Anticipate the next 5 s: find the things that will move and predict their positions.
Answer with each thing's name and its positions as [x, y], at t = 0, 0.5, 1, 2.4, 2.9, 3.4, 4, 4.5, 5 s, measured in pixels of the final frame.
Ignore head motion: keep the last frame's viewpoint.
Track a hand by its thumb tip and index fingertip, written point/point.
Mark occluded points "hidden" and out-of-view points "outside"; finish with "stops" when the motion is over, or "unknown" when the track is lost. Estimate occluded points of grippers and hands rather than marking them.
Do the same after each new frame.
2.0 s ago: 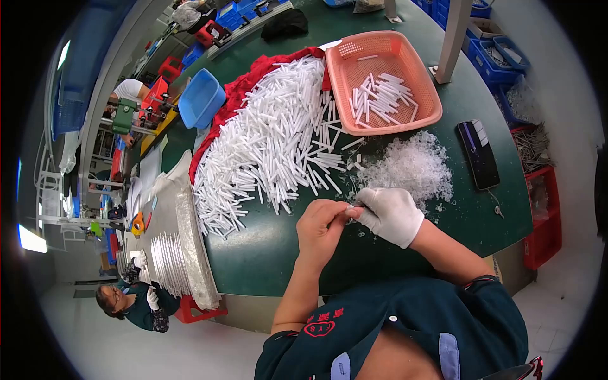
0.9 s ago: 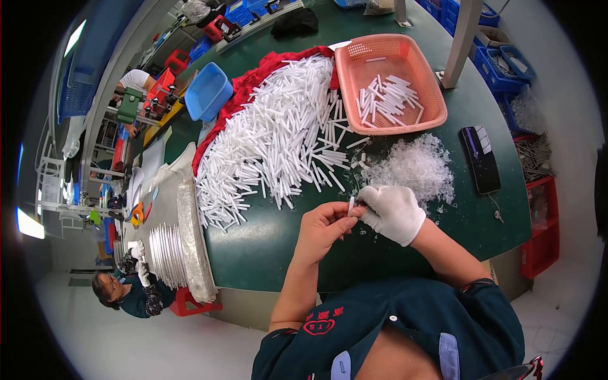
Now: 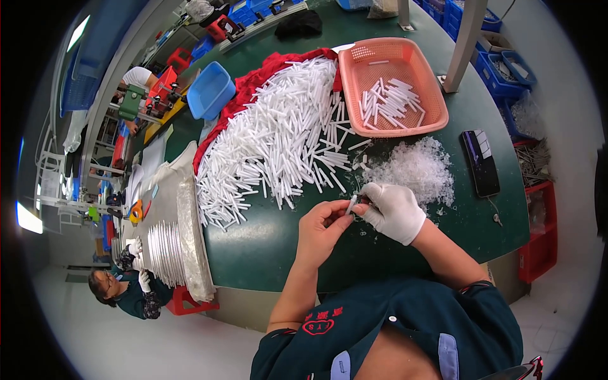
red-handled snips: [365, 199] [364, 200] [363, 204] [406, 176] [387, 190] [369, 206] [404, 190] [381, 182] [369, 191]
white plastic tube: [351, 205] [352, 205] [353, 211] [329, 202] [330, 201] [339, 201] hidden hidden hidden
white plastic tube: hidden hidden hidden hidden hidden hidden hidden [342, 181] [348, 198]
left hand: [349, 217]/[348, 203] [350, 218]/[352, 203] [351, 222]/[354, 208] [330, 213]/[329, 203] [331, 202]/[334, 198] [338, 203]/[340, 198] [334, 185]/[343, 173] [339, 188]/[344, 177] [353, 210]/[353, 191]
right hand: [356, 210]/[371, 201] [356, 209]/[370, 199] [359, 209]/[373, 207] [391, 170]/[400, 173] [376, 193]/[381, 186] [352, 213]/[356, 212] [379, 144]/[378, 151] [369, 186]/[375, 181] [364, 198]/[371, 192]

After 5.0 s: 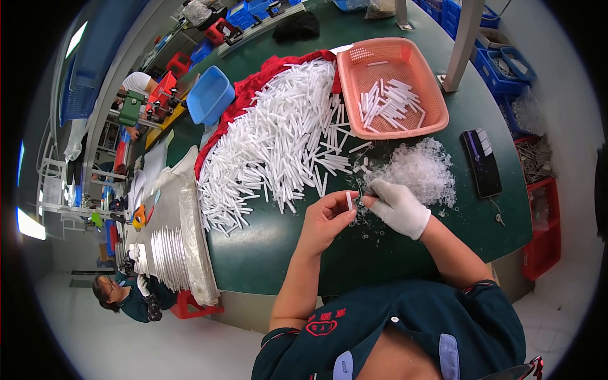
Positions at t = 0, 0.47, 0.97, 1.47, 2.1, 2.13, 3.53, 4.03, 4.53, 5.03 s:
red-handled snips: [371, 194] [367, 204] [366, 206] [374, 204] [401, 214] [401, 214] [379, 193] [388, 204] [382, 196] [390, 190]
white plastic tube: [350, 201] [355, 208] [357, 208] [358, 209] [361, 195] [360, 194] hidden hidden hidden hidden
left hand: [355, 214]/[355, 194] [352, 215]/[357, 201] [349, 214]/[357, 203] [351, 216]/[354, 204] [338, 208]/[338, 204] [338, 208]/[338, 204] [353, 215]/[353, 196] [354, 215]/[352, 195] [361, 213]/[357, 197] [353, 211]/[353, 193]
right hand: [366, 201]/[372, 194] [358, 214]/[371, 205] [358, 214]/[375, 209] [364, 214]/[376, 210] [377, 185]/[378, 192] [377, 185]/[378, 192] [366, 201]/[369, 195] [367, 202]/[364, 198] [364, 203]/[366, 200] [372, 197]/[371, 194]

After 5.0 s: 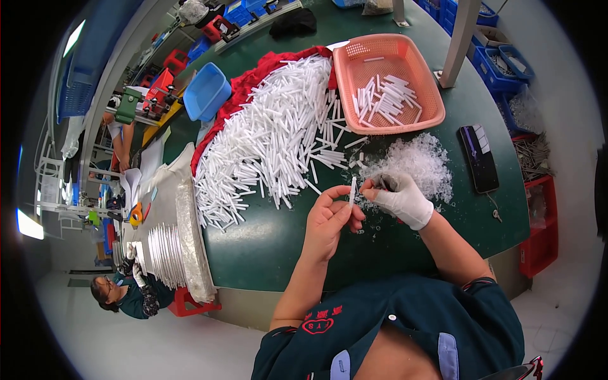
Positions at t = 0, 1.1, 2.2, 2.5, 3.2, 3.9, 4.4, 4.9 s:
red-handled snips: [386, 185] [381, 196] [383, 191] [383, 199] [365, 196] [365, 196] [375, 199] [393, 189]
white plastic tube: [352, 192] [346, 209] [358, 201] [356, 199] [350, 200] [354, 203] [351, 203] [342, 198]
left hand: [348, 207]/[349, 188] [335, 193]/[346, 196] [356, 213]/[361, 210] [357, 212]/[359, 210] [347, 210]/[356, 207] [345, 212]/[353, 208] [344, 209]/[343, 205] [333, 206]/[329, 201]
right hand: [367, 192]/[367, 189] [362, 206]/[363, 205] [362, 197]/[365, 193] [367, 200]/[369, 196] [361, 202]/[366, 196] [362, 203]/[372, 196] [363, 202]/[371, 206] [378, 178]/[380, 196]

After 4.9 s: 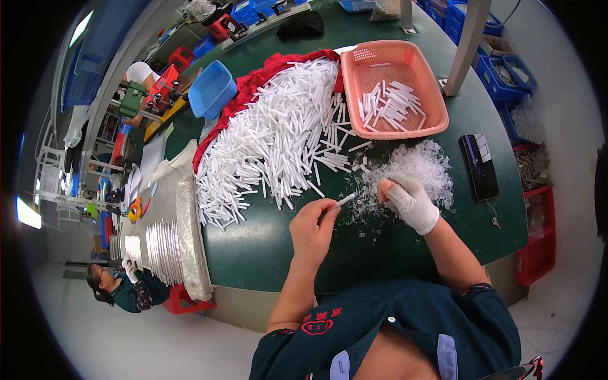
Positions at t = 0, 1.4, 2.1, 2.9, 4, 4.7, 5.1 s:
red-handled snips: [395, 193] [388, 195] [388, 194] [371, 201] [380, 200] [387, 196] [384, 198]
white plastic tube: [345, 200] [355, 198] [359, 197] [352, 195] [358, 197] [347, 194] [365, 196]
left hand: [335, 208]/[331, 202] [349, 208]/[345, 203] [357, 207]/[350, 205] [349, 207]/[356, 203] [350, 209]/[346, 202] [343, 208]/[342, 200] [361, 210]/[361, 202]
right hand: [382, 181]/[382, 199] [370, 205]/[373, 198] [368, 202]/[369, 197] [368, 206]/[372, 199] [368, 201]/[368, 208] [375, 199]/[383, 192] [363, 204]/[367, 202]

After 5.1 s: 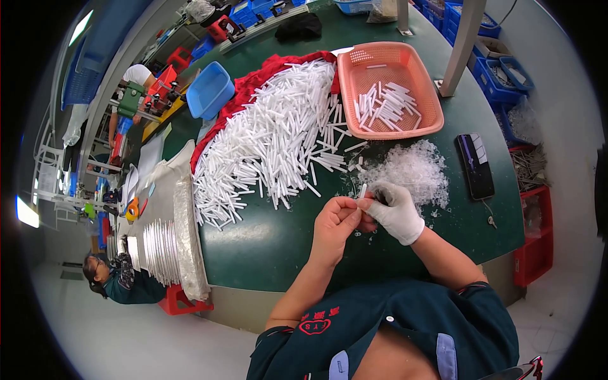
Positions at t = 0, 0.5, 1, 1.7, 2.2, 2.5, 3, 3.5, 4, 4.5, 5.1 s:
red-handled snips: [380, 198] [398, 179] [390, 187] [404, 181] [391, 217] [368, 195] [364, 206] [363, 207] [358, 208] [377, 202] [389, 187]
white plastic tube: [313, 189] [313, 189] [313, 189] [313, 189] [323, 193] [324, 200] [349, 207] [350, 208] [351, 209] [357, 214] [351, 210]
left hand: [356, 209]/[357, 202] [343, 210]/[350, 204] [337, 205]/[352, 206] [315, 198]/[312, 191] [323, 204]/[321, 200] [323, 208]/[322, 197] [344, 212]/[348, 202] unknown
right hand: [358, 204]/[363, 202] [380, 180]/[387, 181] [370, 193]/[369, 195] [397, 128]/[390, 135] [367, 186]/[369, 190] [361, 199]/[367, 195] [352, 216]/[364, 203] [353, 214]/[368, 208] [353, 215]/[371, 211] [360, 212]/[359, 206] [374, 189]/[375, 181]

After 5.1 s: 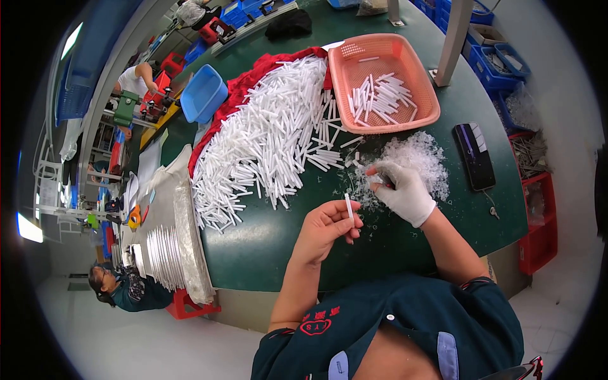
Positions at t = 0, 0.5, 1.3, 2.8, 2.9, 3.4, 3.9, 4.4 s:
red-handled snips: [387, 181] [384, 184] [401, 176] [378, 179] [380, 177] [369, 186] [368, 188] [367, 193]
white plastic tube: hidden hidden hidden [357, 193] [350, 190] [344, 188] [352, 191] [358, 198]
left hand: [352, 220]/[357, 205] [341, 209]/[353, 203] [312, 179]/[313, 169] [355, 200]/[354, 189] [351, 199]/[348, 185] [347, 195]/[347, 188] [353, 200]/[349, 193] [359, 205]/[357, 197]
right hand: [371, 184]/[373, 176] [366, 194]/[368, 191] [390, 120]/[388, 131] [360, 187]/[365, 183] [361, 184]/[367, 185] [356, 194]/[366, 185] [365, 197]/[368, 189] [359, 202]/[368, 192]

